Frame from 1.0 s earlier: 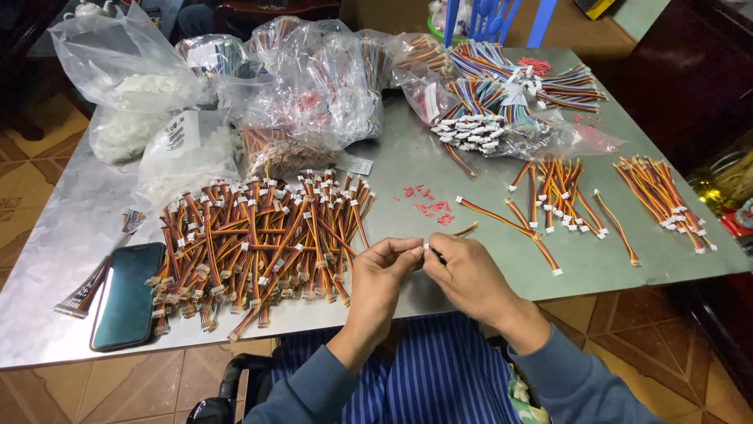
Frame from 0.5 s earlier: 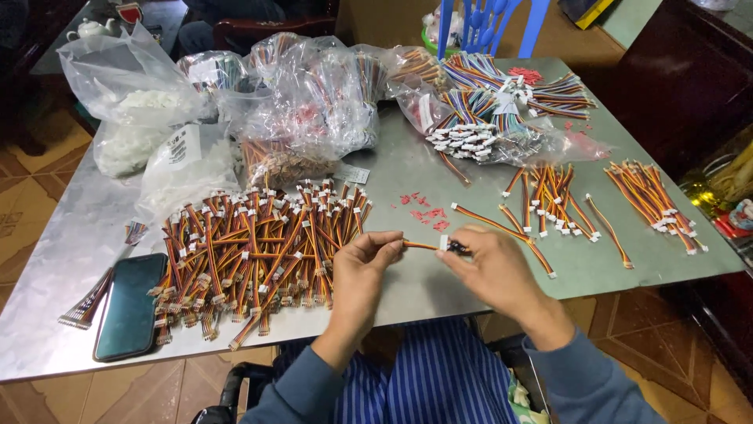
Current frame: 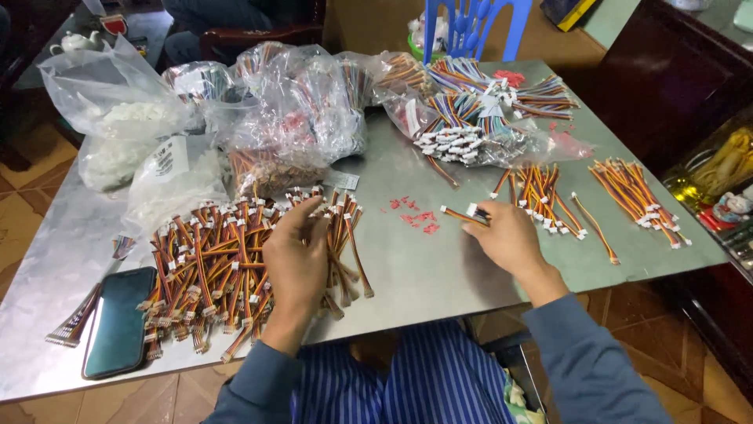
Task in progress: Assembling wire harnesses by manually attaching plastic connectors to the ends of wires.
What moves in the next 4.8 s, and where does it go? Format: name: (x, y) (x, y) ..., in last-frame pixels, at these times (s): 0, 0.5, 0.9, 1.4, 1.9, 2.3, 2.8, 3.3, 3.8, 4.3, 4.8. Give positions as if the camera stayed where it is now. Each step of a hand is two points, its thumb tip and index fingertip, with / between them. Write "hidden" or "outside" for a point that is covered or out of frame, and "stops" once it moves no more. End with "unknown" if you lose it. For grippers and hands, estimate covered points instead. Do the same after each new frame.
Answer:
small black tool with white connector tip: (479, 213) (443, 230) (465, 218) (477, 222) (479, 223) (435, 256) (416, 186) (428, 182) (486, 226) (437, 264) (434, 263)
orange-red-black wire harness with end connectors: (465, 218) (425, 235) (449, 221) (458, 223) (459, 224) (417, 260) (406, 255) (407, 260) (421, 262) (415, 266) (450, 242)
orange-red-black wire harness with end connectors: hidden (410, 331) (445, 413) outside (404, 255) hidden hidden hidden hidden hidden hidden
left hand: (323, 224)/(319, 200) (355, 252)/(370, 225) (442, 334)/(451, 275) outside (396, 276)/(402, 256) (403, 252)/(402, 249) (378, 259)/(381, 254) (367, 260)/(373, 246) (392, 258)/(390, 254) (401, 252)/(399, 253) (409, 254)/(406, 249)
right hand: (467, 231)/(476, 216) (441, 242)/(439, 237) (457, 222)/(462, 231) (468, 228)/(474, 234) (477, 232)/(473, 231) (433, 264)/(430, 262) (405, 199)/(406, 191) (437, 188)/(425, 179) (462, 229)/(454, 216) (422, 270)/(417, 248) (426, 261)/(417, 246)

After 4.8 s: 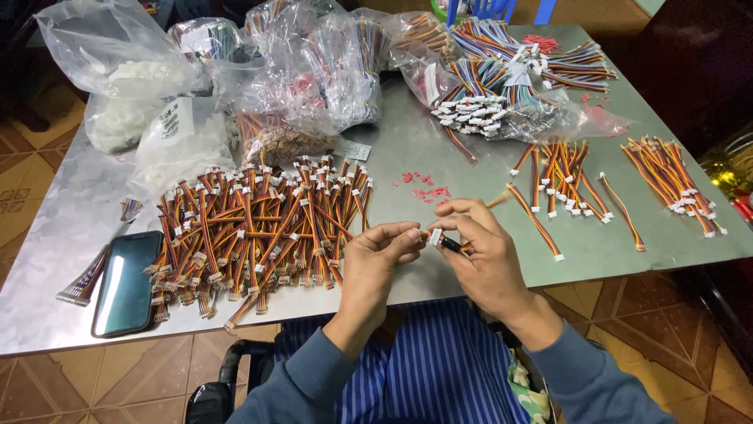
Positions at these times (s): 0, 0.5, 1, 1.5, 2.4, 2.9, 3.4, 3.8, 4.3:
small black tool with white connector tip: (446, 241) (450, 244) (444, 245) (445, 243) (443, 238) (447, 242) (443, 241) (456, 238) (547, 211)
orange-red-black wire harness with end connectors: (465, 220) (464, 226) (434, 237) (461, 230) (460, 230) (428, 241) (459, 280) (433, 246) (564, 178)
left hand: (420, 231)/(417, 225) (424, 234)/(425, 227) (421, 235)/(422, 227) (420, 239)/(419, 229) (415, 237)/(418, 229) (411, 228)/(420, 241) (407, 226)/(416, 247) (396, 219)/(405, 236) (353, 226)/(348, 221)
right hand: (438, 239)/(429, 223) (428, 245)/(425, 235) (421, 244)/(418, 232) (440, 243)/(450, 260) (424, 247)/(440, 249) (433, 251)/(449, 264) (406, 252)/(425, 265) (433, 251)/(449, 262) (533, 225)/(541, 224)

